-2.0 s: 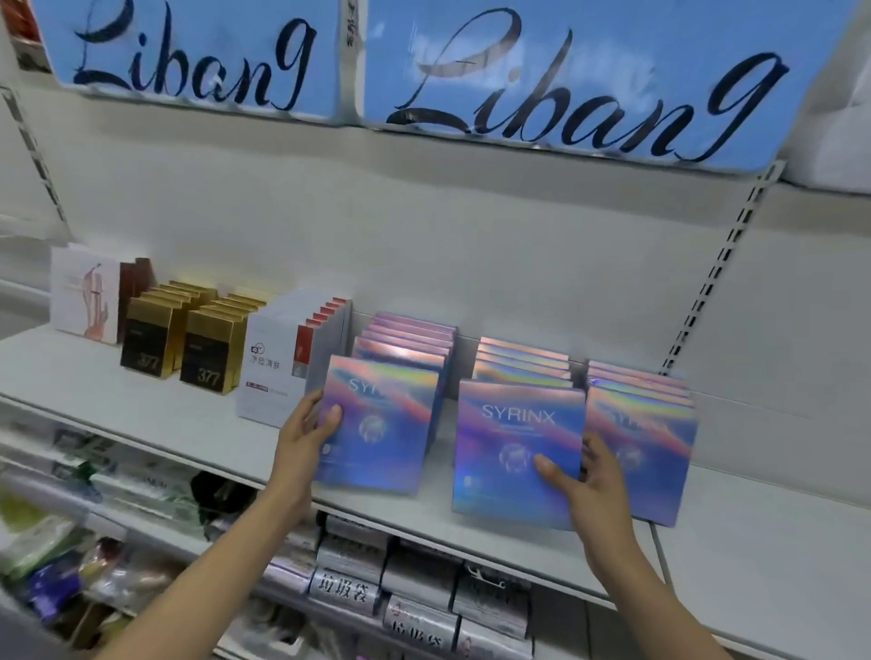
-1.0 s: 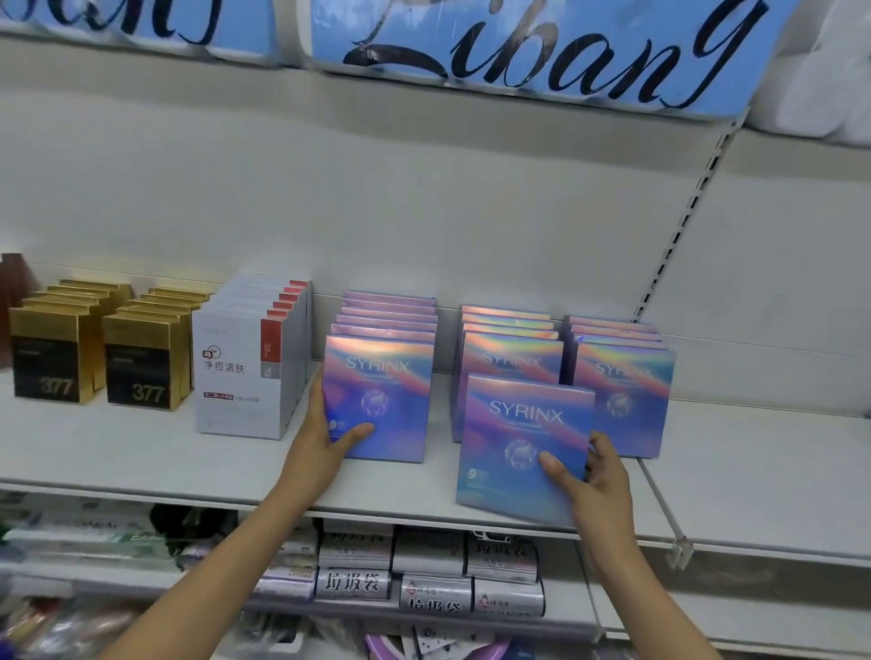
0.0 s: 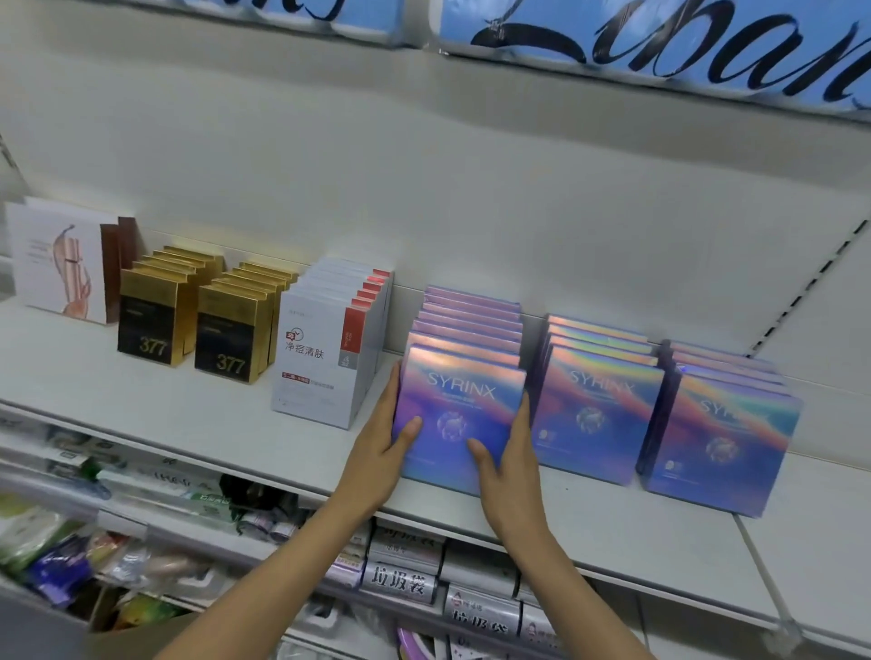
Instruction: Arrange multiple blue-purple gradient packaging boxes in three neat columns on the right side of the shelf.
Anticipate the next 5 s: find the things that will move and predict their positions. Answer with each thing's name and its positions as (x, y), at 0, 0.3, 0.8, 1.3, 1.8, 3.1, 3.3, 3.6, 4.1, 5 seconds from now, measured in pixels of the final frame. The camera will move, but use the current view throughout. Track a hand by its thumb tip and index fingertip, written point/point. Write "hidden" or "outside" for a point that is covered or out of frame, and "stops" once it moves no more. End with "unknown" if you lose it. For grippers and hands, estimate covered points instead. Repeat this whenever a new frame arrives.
left hand: (422, 414)/(405, 366) (414, 410)/(412, 370) (434, 418)/(435, 367) (742, 560)/(757, 510) outside outside outside outside outside outside
right hand: (471, 437)/(522, 392) (469, 429)/(512, 385) (539, 459)/(550, 420) (826, 623)/(838, 556) outside outside outside outside outside outside

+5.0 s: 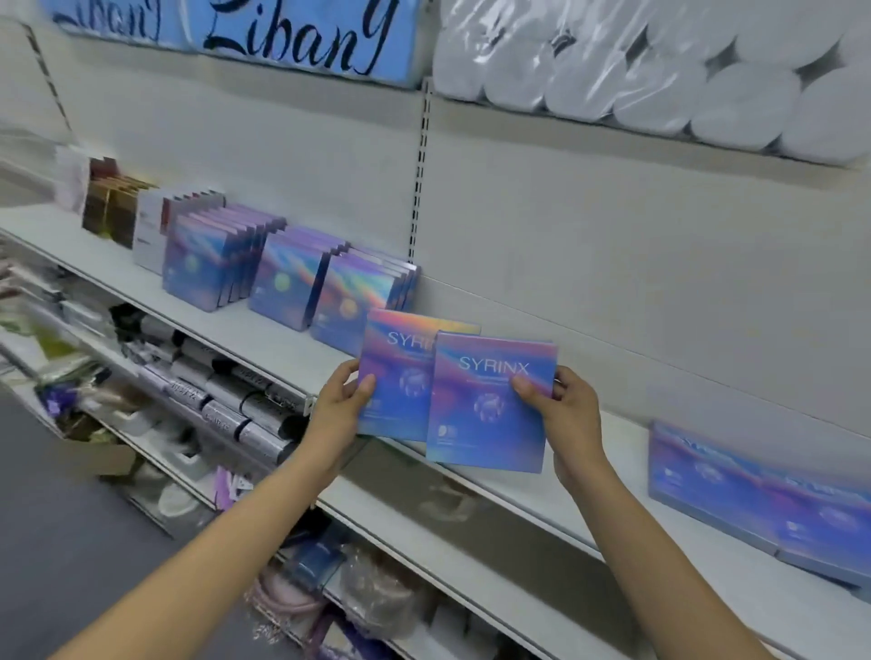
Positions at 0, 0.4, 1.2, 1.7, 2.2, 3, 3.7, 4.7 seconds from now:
blue-purple SYRINX box: (406, 377) (261, 350) (257, 302) (286, 295) (285, 293) (284, 293) (285, 294) (279, 288)
blue-purple SYRINX box: (490, 403) (365, 372) (337, 329) (347, 326) (335, 331) (344, 322) (350, 320) (351, 319)
left hand: (373, 379)/(377, 374) (211, 349)/(218, 346) (216, 285)/(223, 289) (265, 306)/(251, 260) (260, 299)/(251, 263) (256, 292)/(252, 263) (257, 291)/(253, 261) (355, 361)/(377, 335)
right hand: (514, 380)/(524, 373) (376, 346)/(394, 342) (339, 305)/(356, 305) (349, 305)/(361, 303) (334, 306)/(351, 308) (342, 301)/(364, 300) (337, 303)/(366, 296) (373, 378)/(404, 355)

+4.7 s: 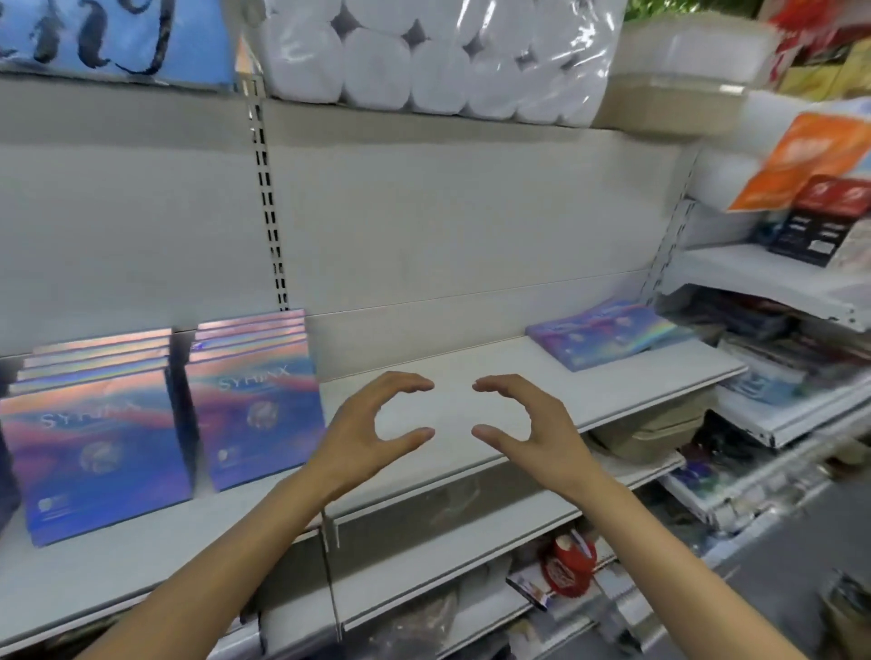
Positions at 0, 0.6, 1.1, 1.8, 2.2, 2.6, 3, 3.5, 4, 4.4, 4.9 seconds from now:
blue-purple SYRINX box: (577, 340) (577, 340) (577, 340) (547, 364) (541, 377) (546, 379) (552, 403) (484, 432) (271, 616) (159, 596) (119, 484)
blue-purple SYRINX box: (630, 325) (630, 325) (630, 325) (613, 344) (619, 355) (612, 363) (606, 366) (551, 368) (397, 462) (330, 455) (311, 408)
left hand: (434, 427)/(432, 388) (609, 386)/(607, 359) (602, 358)/(586, 334) (580, 386)/(570, 353) (586, 389)/(543, 367) (580, 394)/(537, 353) (566, 403)/(546, 384) (489, 449)/(481, 430) outside/(202, 645) (90, 640)/(66, 623) (69, 490)/(38, 477)
right hand: (474, 425)/(476, 386) (651, 390)/(643, 364) (632, 352)/(631, 326) (622, 383)/(612, 372) (638, 363)/(626, 358) (637, 373)/(633, 349) (629, 355)/(630, 357) (585, 376)/(563, 358) (428, 458)/(419, 440) (361, 444)/(358, 432) (336, 400)/(334, 387)

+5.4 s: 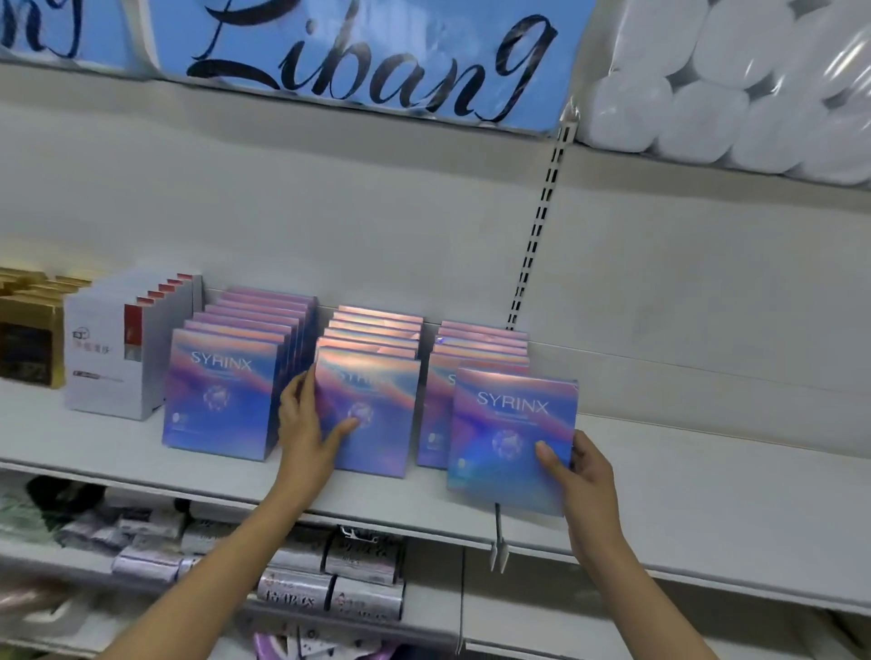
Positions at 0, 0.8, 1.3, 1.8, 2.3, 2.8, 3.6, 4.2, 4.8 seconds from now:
blue-purple SYRINX box: (363, 414) (358, 378) stops
blue-purple SYRINX box: (510, 441) (501, 458) (641, 476) (848, 497) outside (852, 496) (645, 470) (383, 464) (382, 466)
blue-purple SYRINX box: outside outside outside outside outside outside (685, 427) (492, 416) (478, 425)
left hand: (363, 415)/(312, 371) (464, 466)/(449, 427) (612, 471)/(600, 455) (829, 494)/(806, 478) outside (840, 492)/(813, 481) (651, 482)/(594, 455) (352, 478)/(359, 456) (350, 477)/(351, 453)
right hand: (536, 446)/(539, 437) (529, 465)/(532, 450) (718, 477)/(703, 470) outside outside outside (741, 441)/(731, 426) (527, 431)/(530, 412) (482, 434)/(526, 387)

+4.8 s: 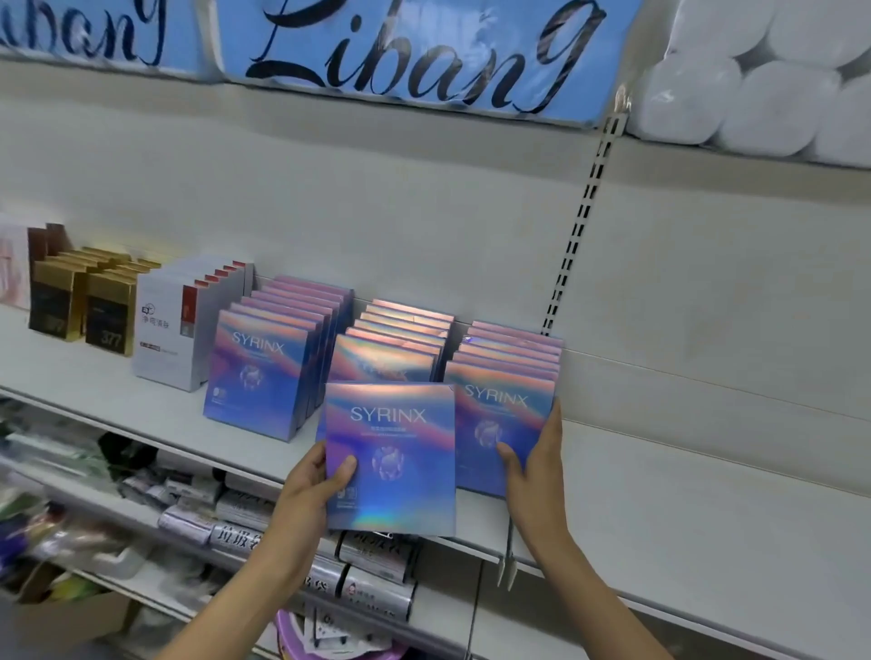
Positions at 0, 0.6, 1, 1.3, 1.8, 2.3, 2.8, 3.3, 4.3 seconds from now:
blue-purple SYRINX box: (391, 459) (340, 412) (338, 410) (329, 408) (346, 410) (340, 405) (341, 399) (344, 400) (331, 406)
blue-purple SYRINX box: (498, 430) (489, 430) (486, 430) (487, 432) (481, 428) (481, 428) (487, 430) (485, 429) (480, 429)
left hand: (358, 465)/(362, 441) (324, 418)/(320, 391) (333, 411)/(322, 376) (317, 412)/(321, 388) (331, 412)/(323, 378) (355, 440)/(319, 371) (356, 438)/(321, 368) (354, 438)/(322, 372) (342, 429)/(324, 360)
right hand: (500, 439)/(552, 395) (500, 441)/(536, 399) (495, 436)/(533, 406) (502, 444)/(533, 410) (493, 436)/(546, 407) (433, 417)/(457, 379) (495, 421)/(530, 398) (496, 419)/(531, 400) (478, 442)/(511, 395)

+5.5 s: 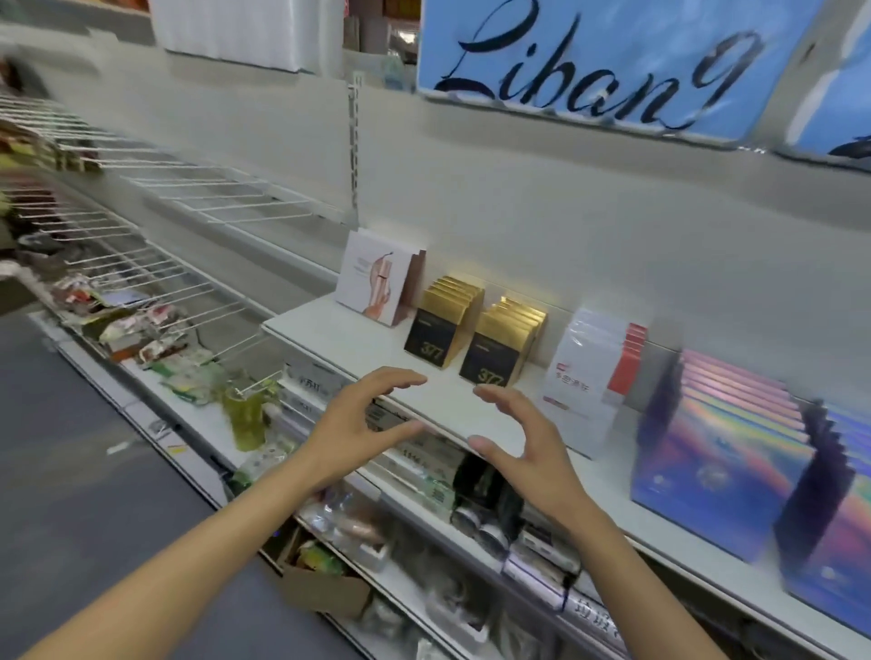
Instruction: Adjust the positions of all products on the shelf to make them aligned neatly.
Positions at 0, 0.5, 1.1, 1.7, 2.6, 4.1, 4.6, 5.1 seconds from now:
row of gold-black 377 boxes: (497, 347) (497, 347) (497, 347) (497, 347) (497, 347) (500, 341) (493, 329) (493, 329)
left hand: (424, 421)/(428, 378) (376, 347)/(379, 318) (356, 275)/(347, 250) (360, 278)/(357, 261) (425, 315)/(436, 294) (498, 343)/(494, 320) (483, 330)/(475, 287) (568, 384)/(548, 327)
right hand: (470, 434)/(477, 388) (391, 355)/(400, 328) (381, 289)/(411, 274) (387, 282)/(404, 264) (424, 332)/(448, 306) (494, 363)/(516, 333) (491, 340)/(523, 309) (572, 392)/(633, 369)

